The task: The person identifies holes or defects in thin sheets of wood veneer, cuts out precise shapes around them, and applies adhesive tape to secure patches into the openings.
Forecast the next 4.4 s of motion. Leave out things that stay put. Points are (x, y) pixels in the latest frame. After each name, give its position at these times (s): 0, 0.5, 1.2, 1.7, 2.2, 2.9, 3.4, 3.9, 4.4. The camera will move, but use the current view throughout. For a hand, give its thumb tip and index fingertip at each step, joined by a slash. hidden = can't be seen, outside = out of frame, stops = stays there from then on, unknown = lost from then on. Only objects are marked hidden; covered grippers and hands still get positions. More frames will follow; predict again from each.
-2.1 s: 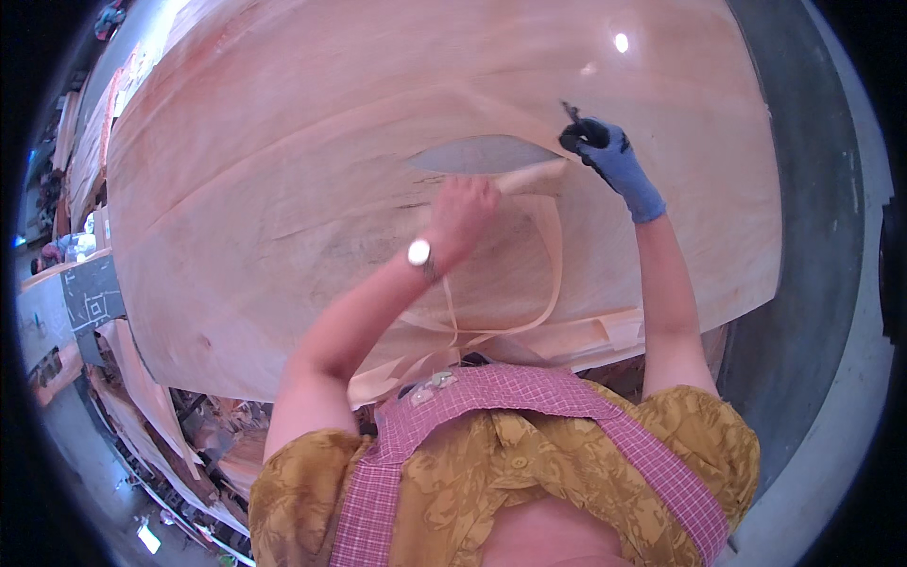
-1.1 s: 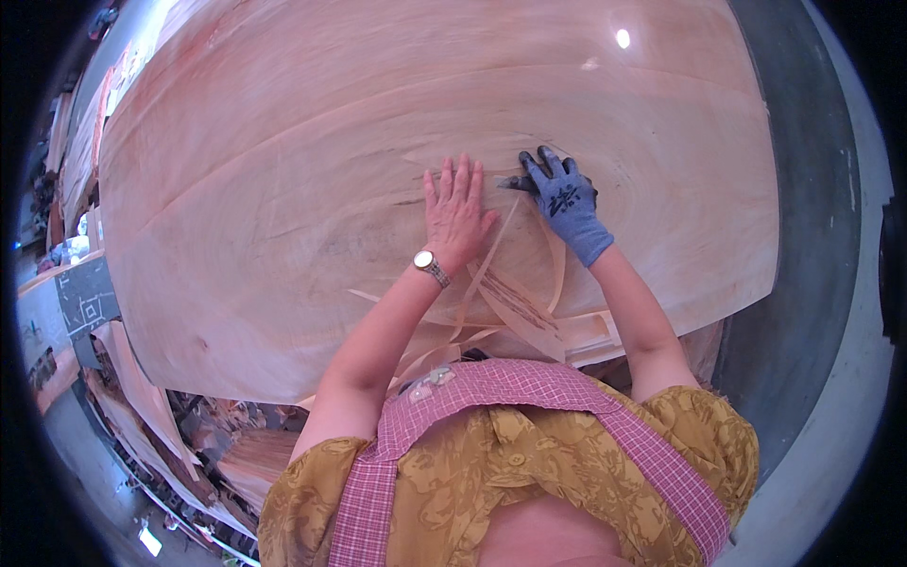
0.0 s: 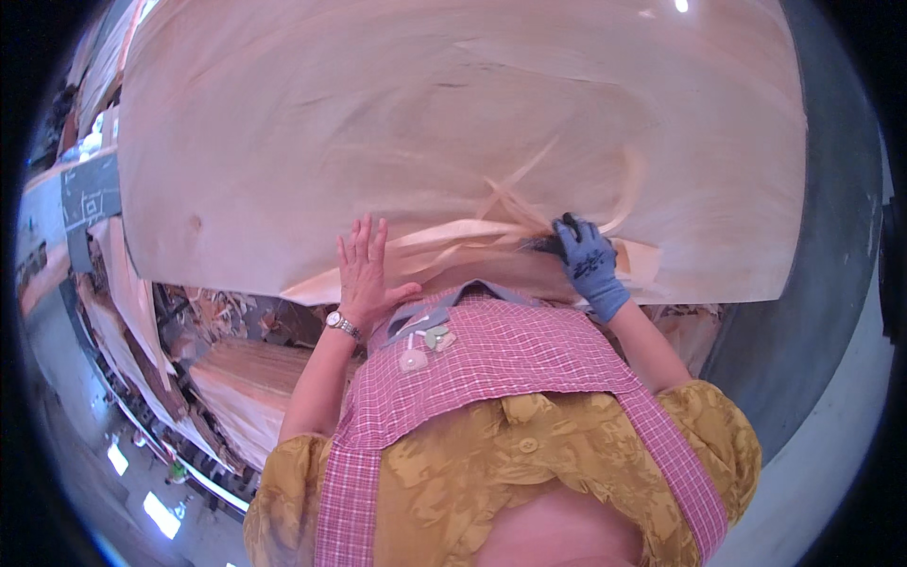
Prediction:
small dark utility knife: (543, 244) (541, 302) (238, 335) (194, 321) (188, 307) (139, 307) (187, 269) (242, 218) (246, 196)
bunch of long veneer offcuts: (475, 244) (399, 310) (243, 369) (188, 370) (155, 377) (129, 386) (111, 309) (122, 296) (122, 296)
wide veneer scrap with curled tail: (624, 262) (521, 285) (221, 330) (182, 321) (196, 316) (138, 315) (174, 257) (210, 205) (207, 219)
left hand: (417, 283)/(383, 219) (360, 314)/(357, 304) (260, 392)/(257, 387) (172, 379)/(175, 377) (131, 374)/(132, 372) (105, 383)/(104, 381) (99, 294)/(82, 297) (193, 252)/(178, 235) (188, 247)/(177, 233)
right hand: (565, 246)/(558, 221) (527, 306)/(536, 300) (236, 340)/(236, 332) (200, 335)/(193, 314) (187, 305)/(185, 300) (138, 311)/(139, 305) (180, 267)/(188, 263) (229, 212)/(239, 217) (240, 209)/(252, 204)

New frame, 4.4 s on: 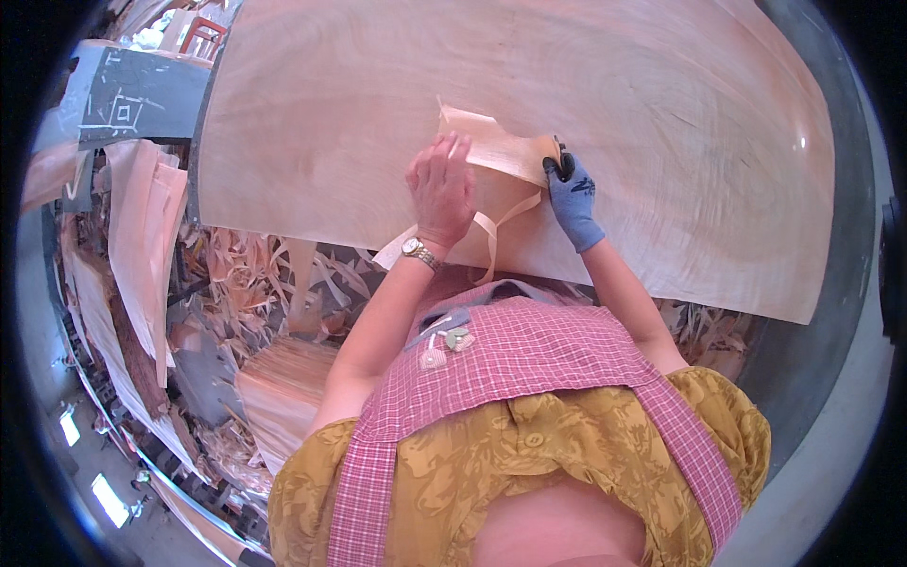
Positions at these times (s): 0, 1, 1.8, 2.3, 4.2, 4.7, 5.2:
small dark utility knife: (561, 150) (466, 157) (516, 136) (569, 161) (513, 84) (164, 79) hidden
left hand: (469, 171)/(465, 140) (452, 158)/(446, 140) (476, 158)/(445, 140) (478, 159)/(447, 140) unknown
right hand: (547, 161)/(555, 163) (488, 172)/(486, 161) (537, 140)/(532, 136) (579, 171)/(580, 166) (489, 92)/(507, 113) (159, 98)/(176, 99) unknown

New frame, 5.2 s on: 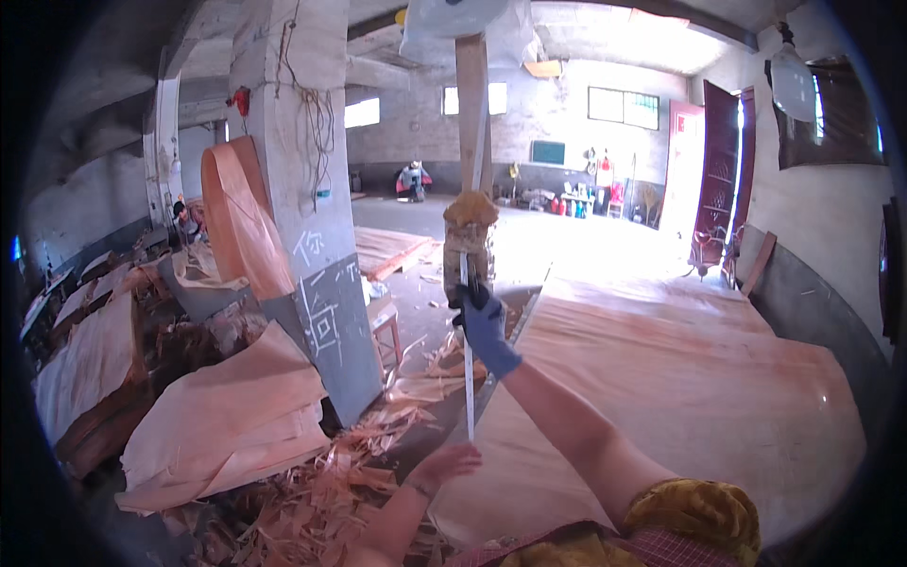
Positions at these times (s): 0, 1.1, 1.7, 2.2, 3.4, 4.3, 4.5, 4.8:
small dark utility knife: (475, 288) (670, 455) (682, 528) (716, 502) (792, 466) (789, 442) (812, 431) (815, 434)
strip of white tape: (469, 369) (647, 490) (670, 508) (704, 501) (781, 459) (790, 439) (808, 428) (813, 435)
left hand: (451, 448)/(465, 449) (650, 447)/(642, 458) (664, 491)/(660, 487) (665, 515)/(672, 502) (773, 448)/(767, 451) (784, 444)/(785, 435) (787, 440)/(787, 432) (808, 440)/(812, 432)
right hand: (449, 291)/(447, 287) (651, 463)/(650, 453) (671, 532)/(667, 534) (704, 507)/(700, 509) (787, 470)/(783, 472) (790, 445)/(788, 451) (807, 435)/(805, 439) (812, 437)/(809, 441)

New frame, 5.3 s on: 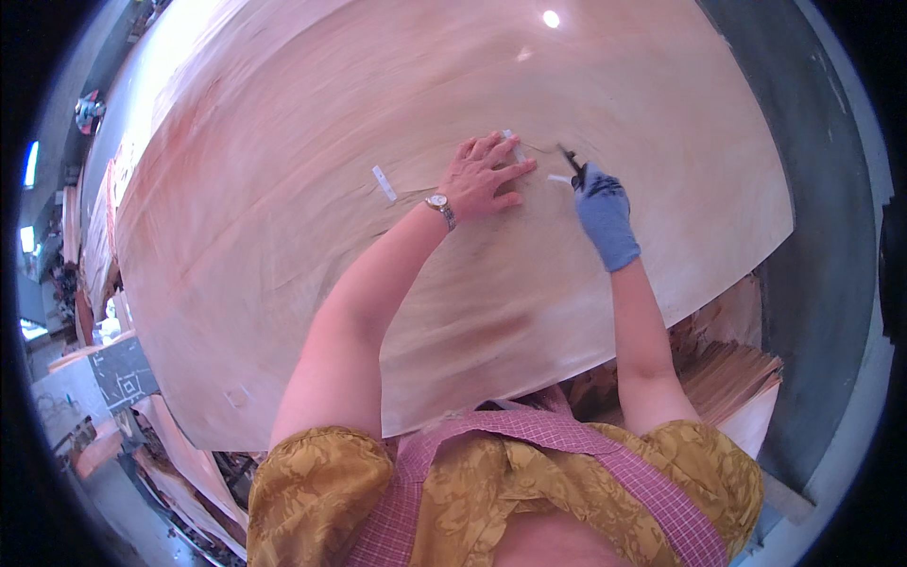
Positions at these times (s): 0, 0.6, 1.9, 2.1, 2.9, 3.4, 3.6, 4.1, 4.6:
small dark utility knife: (571, 160) (472, 122) (312, 403) (268, 442) (230, 491) (247, 517) (265, 527) (231, 500) (197, 451)
long thin bamboo stick: hidden hidden outside outside outside outside (332, 532) (243, 496) (193, 407)
left hand: (514, 191)/(530, 156) (460, 169)/(462, 142) (319, 510)/(313, 507) (320, 524)/(321, 524) (286, 537)/(284, 528) (308, 548)/(302, 543) (295, 543)/(287, 537) (211, 499)/(216, 499) (184, 432)/(193, 434)
right hand: (567, 174)/(575, 178) (475, 142)/(486, 140) (319, 414)/(324, 410) (277, 450)/(281, 445) (234, 493)/(237, 491) (246, 517)/(248, 512) (261, 525)/(263, 520) (226, 498)/(226, 492) (193, 446)/(196, 445)

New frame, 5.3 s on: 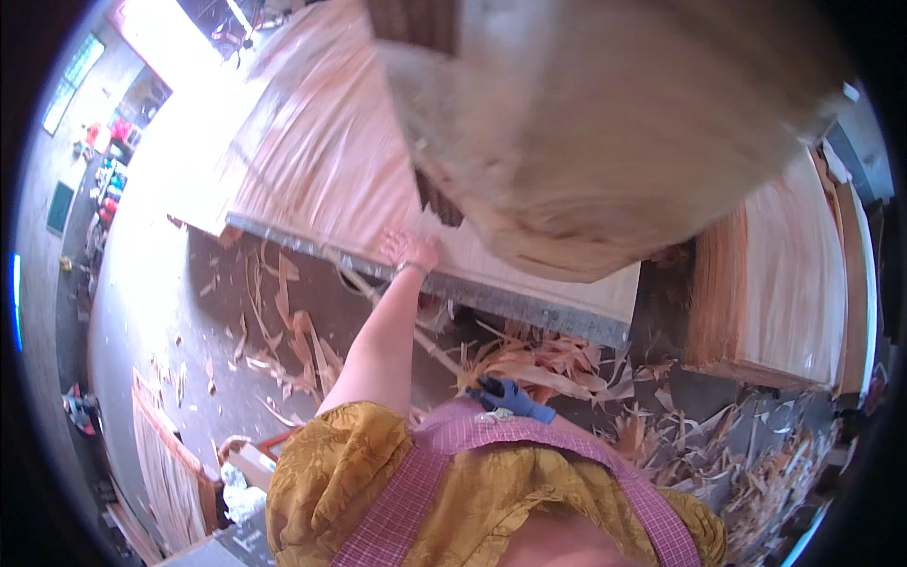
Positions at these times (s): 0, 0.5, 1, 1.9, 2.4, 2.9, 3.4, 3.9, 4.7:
small dark utility knife: (489, 386) (539, 394) (593, 392) (704, 338) (809, 354) (851, 366) (846, 367) (827, 370) (818, 376)
large thin veneer sheet: (453, 244) (593, 140) (596, 137) (671, 179) (798, 248) (837, 266) (834, 274) (822, 270) (813, 270)
long thin bamboo stick: (371, 295) (485, 294) (592, 337) hidden hidden hidden hidden hidden hidden
left hand: (432, 237)/(406, 222) (521, 174)/(508, 175) (470, 175)/(471, 178) (535, 257)/(533, 261) (721, 291)/(714, 292) (812, 318)/(807, 330) (766, 333)/(764, 334) (748, 333)/(747, 328) (738, 341)/(734, 335)
right hand: (476, 396)/(475, 387) (526, 400)/(525, 393) (585, 394)/(591, 385) (695, 329)/(690, 340) (807, 348)/(802, 355) (848, 359)/(845, 366) (844, 361)/(841, 363) (826, 366)/(822, 369) (816, 372)/(813, 378)

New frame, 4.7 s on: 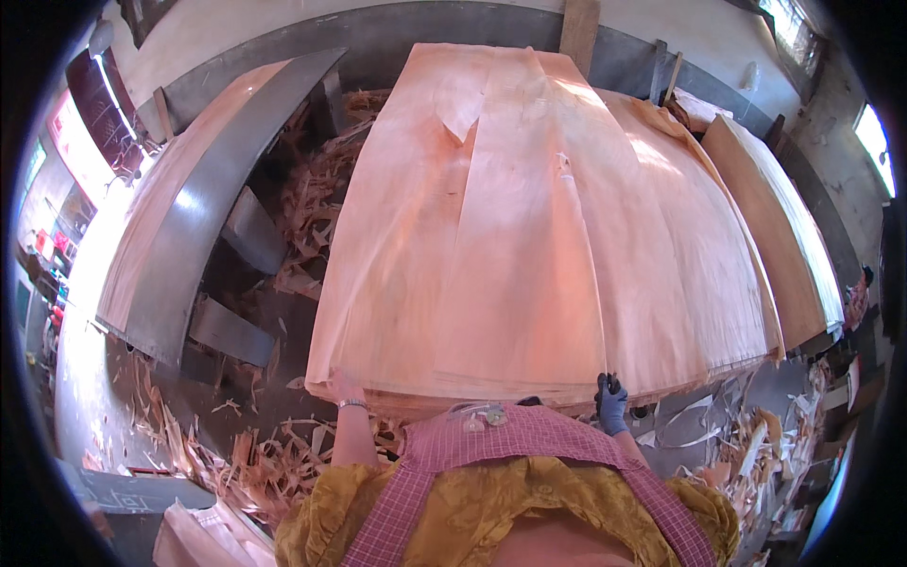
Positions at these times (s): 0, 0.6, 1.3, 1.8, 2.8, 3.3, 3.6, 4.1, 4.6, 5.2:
small dark utility knife: (612, 381) (617, 380) (618, 384) (610, 391) (614, 417) (589, 418) (585, 424) (584, 416) (579, 409) (650, 416)
large thin veneer sheet: (475, 234) (461, 262) (459, 296) (466, 320) (475, 271) (484, 237) (485, 238) (485, 236) (491, 236) (537, 254)
left hand: (336, 366)/(332, 361) (328, 368)/(326, 366) (342, 381)/(345, 390) (339, 386)/(337, 391) (342, 391)/(339, 395) (421, 389)/(414, 372) (421, 394)/(414, 374) (420, 391)/(414, 376) (421, 391)/(415, 375) (410, 394)/(405, 376)
right hand: (602, 376)/(601, 387) (613, 375)/(611, 386) (609, 383)/(619, 378) (600, 389)/(611, 386) (605, 419)/(614, 414) (583, 416)/(587, 425) (580, 422)/(584, 429) (576, 413)/(580, 421) (572, 404)/(575, 413) (641, 411)/(639, 422)

